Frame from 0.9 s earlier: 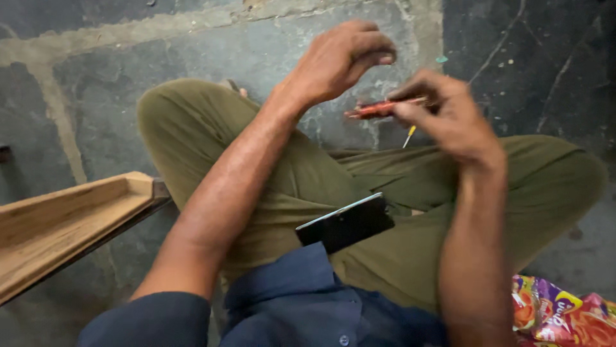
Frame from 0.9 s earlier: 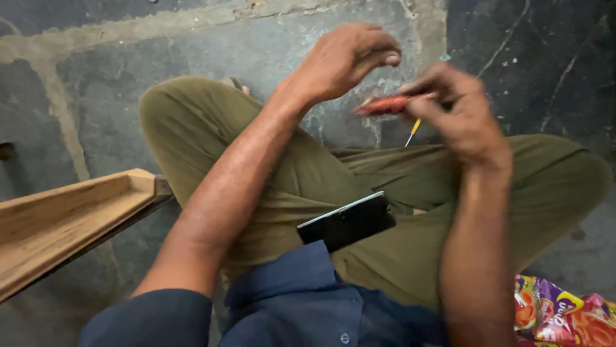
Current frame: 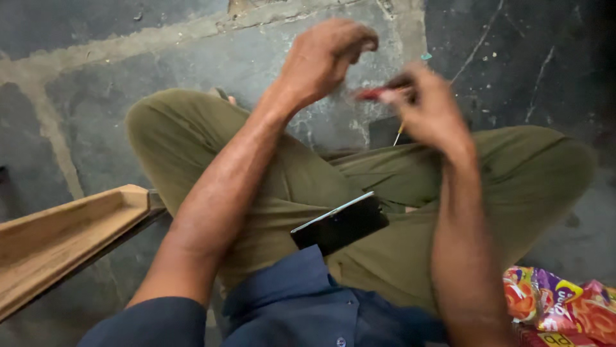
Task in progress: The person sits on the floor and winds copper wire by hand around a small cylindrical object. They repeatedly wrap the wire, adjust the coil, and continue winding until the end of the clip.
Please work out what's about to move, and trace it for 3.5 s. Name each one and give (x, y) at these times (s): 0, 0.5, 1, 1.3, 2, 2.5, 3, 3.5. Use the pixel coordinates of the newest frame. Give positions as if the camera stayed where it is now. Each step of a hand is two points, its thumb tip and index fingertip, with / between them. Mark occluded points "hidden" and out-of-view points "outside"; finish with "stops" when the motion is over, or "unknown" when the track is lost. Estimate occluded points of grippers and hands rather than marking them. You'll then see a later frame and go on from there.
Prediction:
copper wire coil: (381, 93) (383, 88) (418, 59) (439, 27) (401, 69) (398, 72) (397, 63) (399, 71)
left hand: (356, 54)/(370, 44) (356, 41)/(364, 32) (367, 44)/(369, 38) (370, 45)/(373, 36) (371, 69)/(390, 12) (384, 87)/(390, 47) (388, 72)/(391, 41) (380, 67)/(382, 49)
right hand: (391, 90)/(399, 80) (394, 85)/(402, 74) (418, 68)/(429, 57) (443, 52)/(449, 40) (429, 70)/(411, 65) (424, 73)/(408, 66) (408, 72)/(399, 71) (394, 77)/(400, 48)

